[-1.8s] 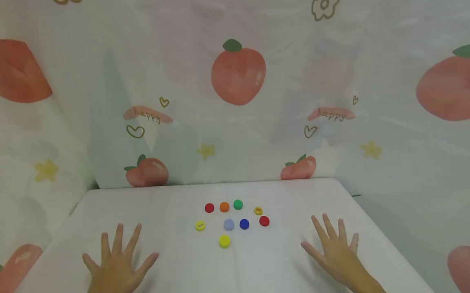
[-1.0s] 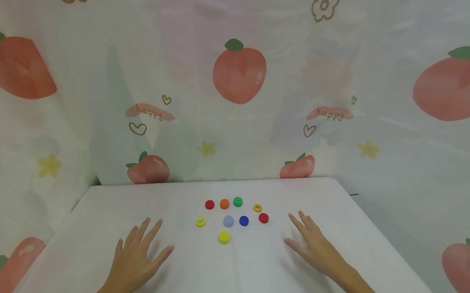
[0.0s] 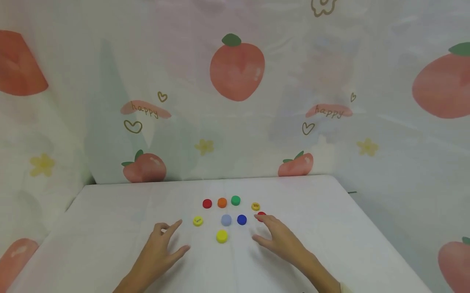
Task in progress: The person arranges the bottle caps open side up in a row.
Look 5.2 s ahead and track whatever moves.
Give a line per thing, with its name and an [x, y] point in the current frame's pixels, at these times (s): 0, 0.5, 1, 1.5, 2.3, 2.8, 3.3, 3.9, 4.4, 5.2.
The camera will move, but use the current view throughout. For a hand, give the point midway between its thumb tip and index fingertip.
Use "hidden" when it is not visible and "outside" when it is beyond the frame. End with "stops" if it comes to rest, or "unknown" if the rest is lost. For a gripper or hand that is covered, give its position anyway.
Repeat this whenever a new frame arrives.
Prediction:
plain yellow bottle cap: [222, 236] [222, 236] [222, 236] [222, 236] [222, 236] [222, 237] [221, 237] [215, 236] [204, 239] [200, 238]
left hand: [195, 233] [206, 229] [211, 231] [219, 238] [224, 238] [228, 237] [229, 238] [223, 234] [213, 237] [208, 234]
right hand: [263, 226] [250, 228] [244, 230] [237, 233] [231, 236] [230, 237] [229, 238] [224, 237] [213, 239] [210, 239]

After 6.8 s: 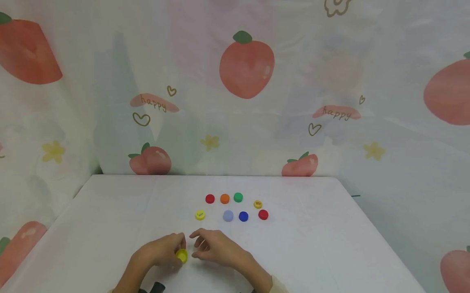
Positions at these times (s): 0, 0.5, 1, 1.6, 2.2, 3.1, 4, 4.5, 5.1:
yellow printed bottle cap: [201, 215] [201, 215] [201, 215] [201, 215] [200, 215] [200, 215] [202, 217] [202, 222] [200, 228]
left hand: [192, 256] [196, 246] [193, 230] [202, 218] [206, 216] [207, 216] [209, 217] [210, 222] [210, 228]
right hand: [201, 247] [207, 242] [212, 224] [212, 216] [211, 218] [211, 219] [212, 218] [211, 224] [209, 229]

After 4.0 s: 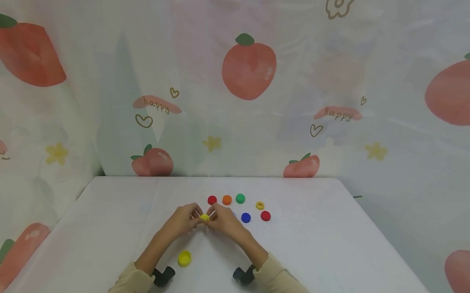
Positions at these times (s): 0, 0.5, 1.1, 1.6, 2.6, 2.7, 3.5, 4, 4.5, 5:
yellow printed bottle cap: [204, 218] [205, 223] [203, 229] [205, 246] [200, 253] stops
left hand: [212, 218] [212, 223] [213, 229] [212, 240] [208, 233] [208, 233] [208, 236] [206, 219] [209, 205] [213, 198]
right hand: [214, 219] [214, 225] [212, 230] [214, 247] [210, 254] [210, 254] [215, 249] [222, 222] [225, 205] [225, 199]

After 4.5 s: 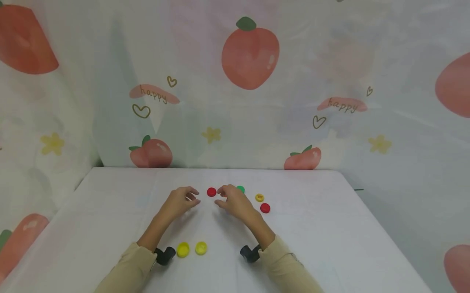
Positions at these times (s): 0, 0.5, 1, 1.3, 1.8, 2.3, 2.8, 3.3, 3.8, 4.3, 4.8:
left hand: [208, 198] [213, 191] [216, 189] [216, 189] [218, 192] [217, 192] [216, 193] [216, 193] [216, 193] [215, 195] [215, 199]
right hand: [225, 198] [225, 192] [222, 188] [222, 190] [222, 192] [220, 193] [219, 196] [220, 195] [219, 193] [219, 196] [220, 200]

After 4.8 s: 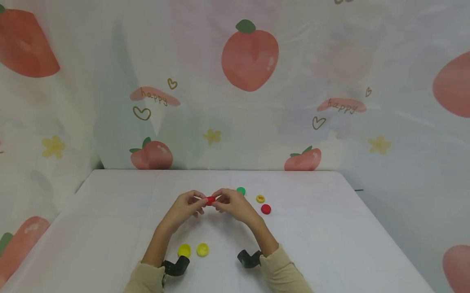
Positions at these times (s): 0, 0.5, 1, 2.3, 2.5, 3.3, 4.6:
red bottle cap: [210, 200] [211, 204] [216, 214] [217, 247] stops
left hand: [216, 200] [218, 204] [224, 213] [226, 233] [226, 232] [228, 220] [234, 211]
right hand: [221, 201] [222, 205] [225, 215] [229, 246] [229, 245] [241, 209] [240, 211]

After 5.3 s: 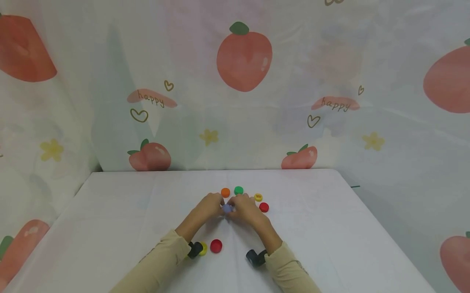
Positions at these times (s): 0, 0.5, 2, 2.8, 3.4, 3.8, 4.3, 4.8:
pale blue bottle cap: [228, 209] [227, 207] [226, 212] [229, 214] [230, 213] [231, 214] [234, 219] [235, 235]
right hand: [235, 210] [234, 209] [236, 213] [238, 216] [238, 213] [238, 213] [242, 221] [242, 236]

